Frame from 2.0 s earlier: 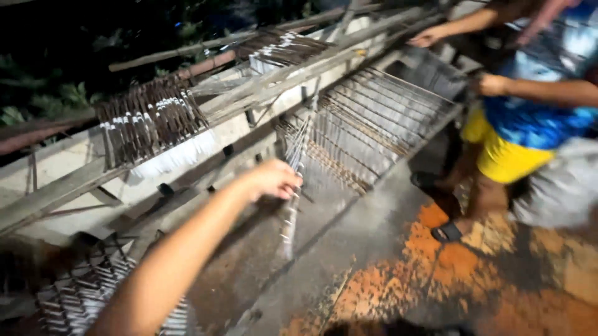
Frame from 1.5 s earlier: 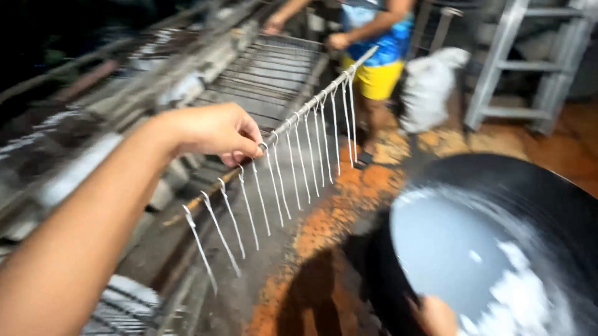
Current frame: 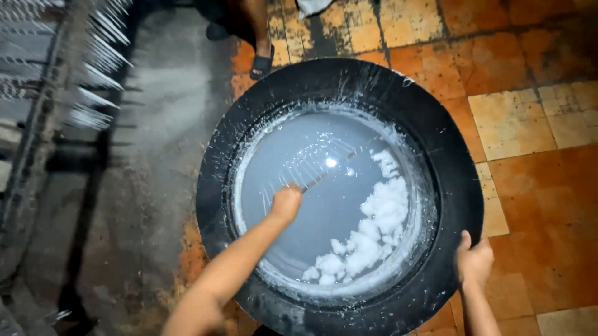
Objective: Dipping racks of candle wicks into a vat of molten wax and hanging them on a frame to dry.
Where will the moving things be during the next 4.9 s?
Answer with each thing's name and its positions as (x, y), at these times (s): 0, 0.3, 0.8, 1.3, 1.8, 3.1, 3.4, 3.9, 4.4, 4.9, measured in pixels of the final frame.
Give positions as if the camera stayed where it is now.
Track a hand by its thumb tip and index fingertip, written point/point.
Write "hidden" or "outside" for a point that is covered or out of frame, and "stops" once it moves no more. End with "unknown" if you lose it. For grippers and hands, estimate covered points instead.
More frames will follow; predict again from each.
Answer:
wooden stick with hanging candle wicks: (322, 176) (324, 186) (325, 186) (322, 182) (347, 180) (367, 295) (359, 291) (360, 301) (351, 294) (351, 266)
left hand: (292, 195)/(295, 194) (298, 204)/(302, 203) (302, 206)/(306, 203) (301, 198)/(305, 196) (291, 204)/(291, 194) (292, 330)/(284, 302) (310, 306)/(299, 291) (312, 324)/(281, 297) (260, 320)/(250, 298) (349, 277)/(329, 245)
right hand: (467, 233)/(471, 234) (468, 233)/(472, 236) (468, 231)/(472, 232) (468, 229)/(475, 232) (447, 196)/(455, 166) (486, 292)/(477, 277) (483, 305)/(466, 286) (469, 304)/(452, 283) (457, 295)/(439, 273) (440, 286)/(423, 265)

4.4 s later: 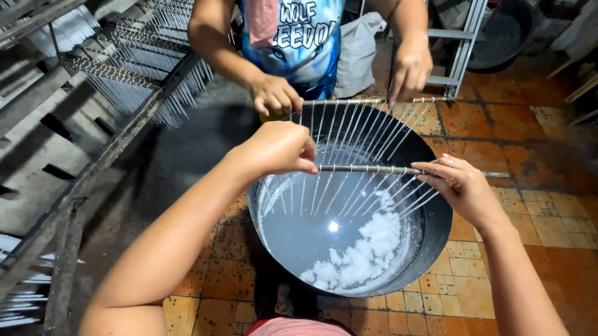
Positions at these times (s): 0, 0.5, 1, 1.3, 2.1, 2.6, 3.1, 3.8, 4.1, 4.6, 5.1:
wooden stick with hanging candle wicks: (366, 169) (365, 174) (363, 184) (364, 205) (363, 223) (372, 228) (373, 231) (375, 224) (366, 217) (335, 186) (327, 213)
left hand: (316, 172)/(311, 165) (363, 182)/(353, 166) (351, 194)/(341, 183) (340, 219)/(333, 205) (338, 237)/(329, 227) (347, 238)/(336, 232) (354, 242)/(343, 240) (356, 235)/(350, 235) (333, 228)/(341, 225) (311, 195)/(315, 194) (307, 220)/(311, 219)
right hand: (422, 181)/(413, 166) (414, 183)/(406, 170) (411, 195)/(403, 178) (410, 215)/(401, 199) (408, 231)/(399, 215) (419, 234)/(410, 219) (498, 220)/(519, 203) (446, 215)/(453, 214) stops

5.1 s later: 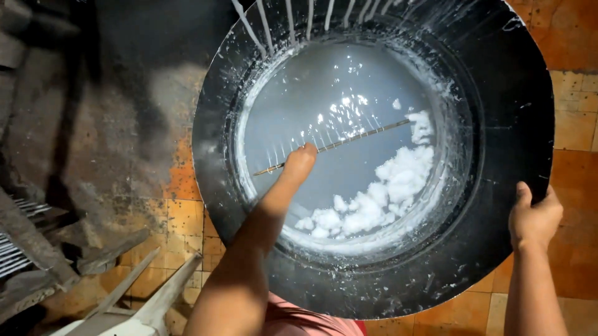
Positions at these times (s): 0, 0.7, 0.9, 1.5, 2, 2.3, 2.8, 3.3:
wooden stick with hanging candle wicks: (332, 146) (334, 145) (334, 145) (336, 144) (335, 143) (333, 139) (347, 170) outside
left hand: (304, 155)/(309, 153) (303, 157)/(311, 153) (301, 157)/(311, 153) (301, 157)/(312, 153) (302, 156)/(311, 152) (301, 153)/(311, 147) (309, 176)/(304, 176) (321, 328)/(307, 330)
right hand: (524, 186)/(528, 186) (526, 185)/(528, 183) (526, 185)/(530, 184) (526, 185)/(527, 185) (527, 185)/(530, 184) (525, 181)/(536, 181) (543, 221)/(583, 200) outside

